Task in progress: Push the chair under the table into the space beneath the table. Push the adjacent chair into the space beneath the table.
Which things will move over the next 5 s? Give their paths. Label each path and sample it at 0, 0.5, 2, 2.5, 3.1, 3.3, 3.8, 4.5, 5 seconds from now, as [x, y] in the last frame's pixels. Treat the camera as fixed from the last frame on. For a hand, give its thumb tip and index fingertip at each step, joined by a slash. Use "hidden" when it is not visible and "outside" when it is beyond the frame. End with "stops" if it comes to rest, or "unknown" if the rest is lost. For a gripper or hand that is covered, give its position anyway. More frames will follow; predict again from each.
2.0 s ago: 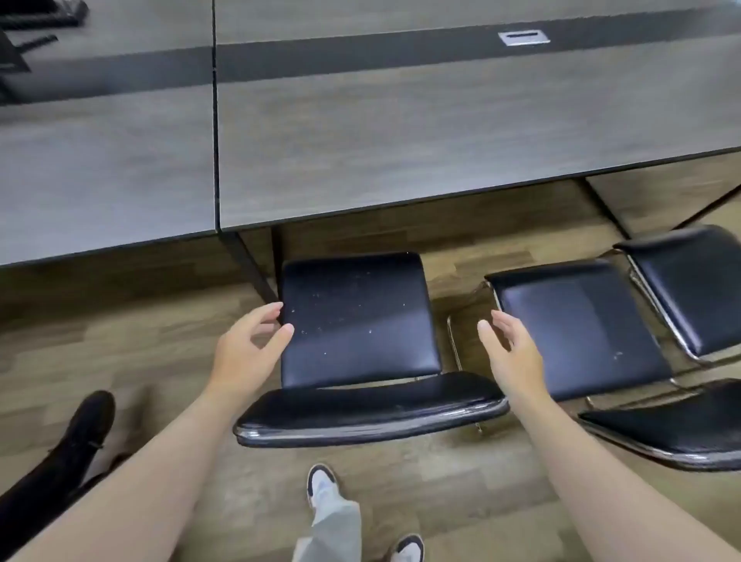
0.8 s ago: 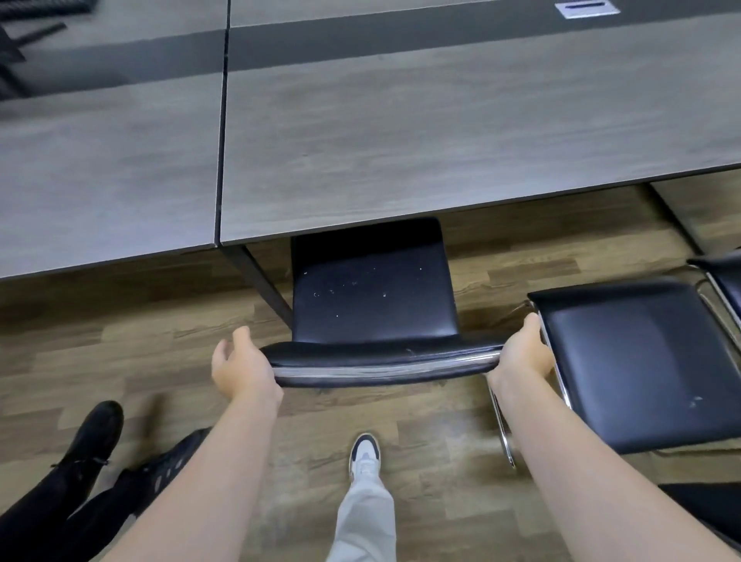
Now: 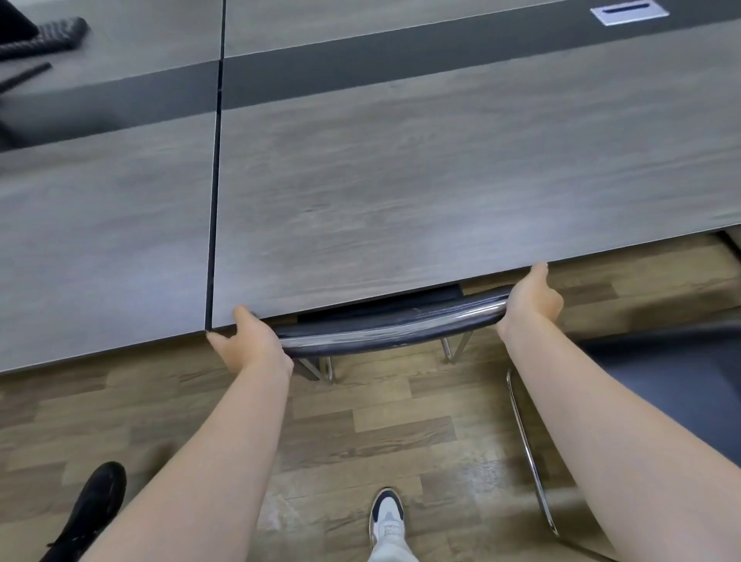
black padded chair with chrome frame: [388, 321] [385, 309] [444, 313] stops
black padded chair with chrome frame: [683, 388] [683, 388] outside outside outside outside [705, 377] [631, 292] [620, 276]
left hand: [243, 308]/[210, 326] [244, 296]/[231, 311] outside outside outside outside [714, 429]/[671, 452] [603, 262]/[569, 300] [583, 223]/[549, 266]
right hand: [538, 265]/[531, 285] [512, 248]/[512, 261] outside outside outside outside outside outside outside

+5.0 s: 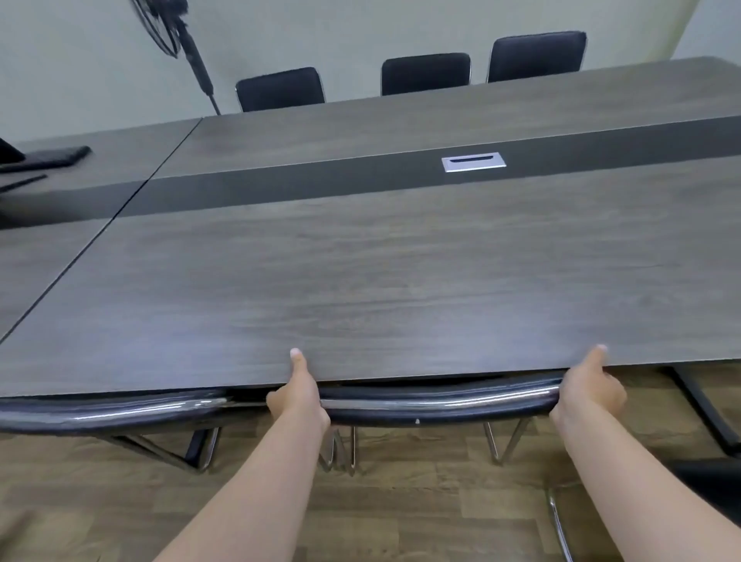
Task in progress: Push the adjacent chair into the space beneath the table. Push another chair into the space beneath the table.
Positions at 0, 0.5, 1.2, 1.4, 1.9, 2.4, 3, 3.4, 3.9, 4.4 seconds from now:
black padded chair with chrome frame: [434, 401] [424, 388] [406, 363] stops
black padded chair with chrome frame: [712, 487] [712, 487] [712, 487] [712, 487] [712, 487] outside outside outside [666, 497] [620, 416]
left hand: [291, 345]/[291, 382] [273, 340]/[284, 372] [409, 478]/[406, 501] outside outside outside outside outside outside [698, 379]/[663, 420]
right hand: [600, 349]/[584, 368] [565, 330]/[553, 352] outside outside unknown

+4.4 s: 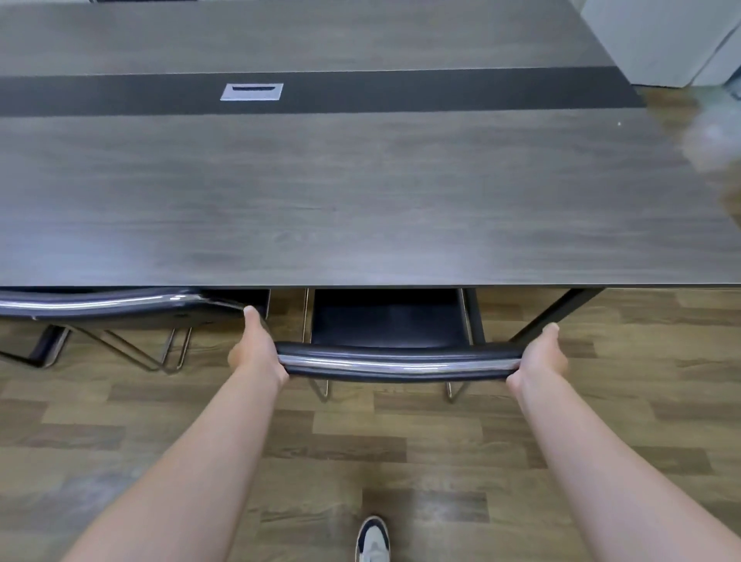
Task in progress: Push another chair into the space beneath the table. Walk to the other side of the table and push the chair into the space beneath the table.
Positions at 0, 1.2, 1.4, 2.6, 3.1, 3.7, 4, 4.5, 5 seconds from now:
black padded chair with chrome frame: [394, 345] [395, 321] [389, 317] [389, 317] hidden hidden hidden hidden hidden
left hand: [249, 303]/[256, 334] [299, 241]/[276, 254] [355, 183]/[346, 185] outside outside outside outside outside outside
right hand: [551, 322]/[534, 341] [536, 257]/[528, 278] [607, 221]/[592, 241] outside outside outside outside outside outside

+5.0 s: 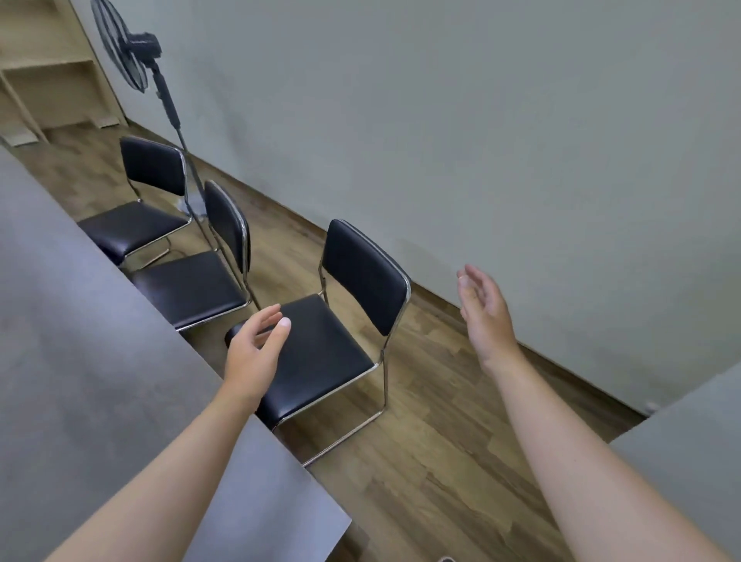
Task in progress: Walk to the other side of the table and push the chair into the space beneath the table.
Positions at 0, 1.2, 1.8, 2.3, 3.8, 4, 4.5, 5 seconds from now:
black padded chair with chrome frame: [333, 330] [333, 308] [339, 312] [335, 333] [292, 326] [292, 327] [287, 333] [287, 324]
left hand: [285, 319]/[281, 304] [282, 334]/[292, 341] [313, 363]/[323, 385] [317, 375]/[329, 377] [325, 327]/[340, 339] [328, 328]/[342, 336] [341, 313]/[343, 319] [340, 294]/[347, 306]
right hand: [456, 273]/[462, 264] [358, 225]/[368, 225] [354, 236]/[360, 229] [348, 233]/[349, 230] [296, 250]/[298, 243] [285, 241]/[286, 237] [257, 230]/[261, 241] [252, 230]/[259, 240]

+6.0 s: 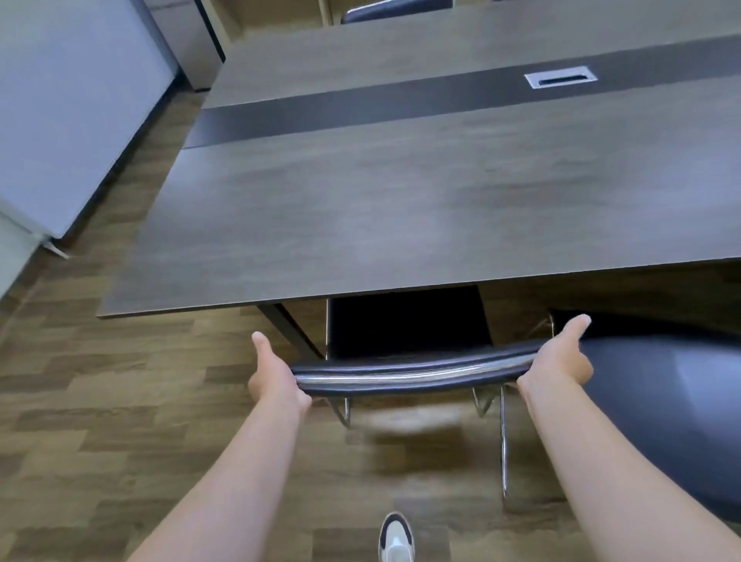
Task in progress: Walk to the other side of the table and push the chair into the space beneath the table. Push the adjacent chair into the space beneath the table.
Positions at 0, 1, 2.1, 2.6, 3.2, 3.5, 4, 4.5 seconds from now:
black padded chair with chrome frame: [411, 353] [422, 298] stops
black padded chair with chrome frame: [671, 411] [671, 411] [671, 411] [686, 441] [679, 462] [690, 460] [724, 443] [673, 355]
left hand: [256, 328]/[273, 359] [294, 258]/[306, 278] [693, 476]/[659, 483] [691, 488]/[648, 502] [673, 479]/[645, 498] [683, 487]/[666, 506] outside [683, 333]/[654, 365]
right hand: [585, 314]/[558, 334] [566, 241]/[546, 268] outside outside outside outside outside outside

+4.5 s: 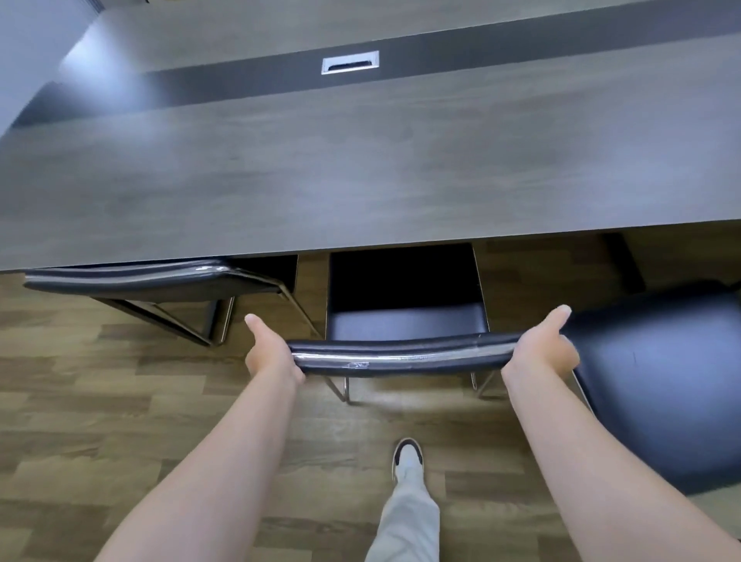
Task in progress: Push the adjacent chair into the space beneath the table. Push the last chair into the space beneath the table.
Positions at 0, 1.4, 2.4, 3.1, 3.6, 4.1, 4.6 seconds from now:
black padded chair with chrome frame: [405, 330] [400, 282] [396, 261] stops
black padded chair with chrome frame: [666, 388] [666, 388] [666, 388] [666, 388] [661, 422] [669, 424] [652, 416]
left hand: [248, 311]/[273, 336] [267, 230]/[287, 244] [332, 296]/[355, 311] outside/[698, 473] outside outside outside
right hand: [566, 309]/[540, 327] [532, 212]/[511, 226] [608, 261]/[592, 280] outside outside outside outside

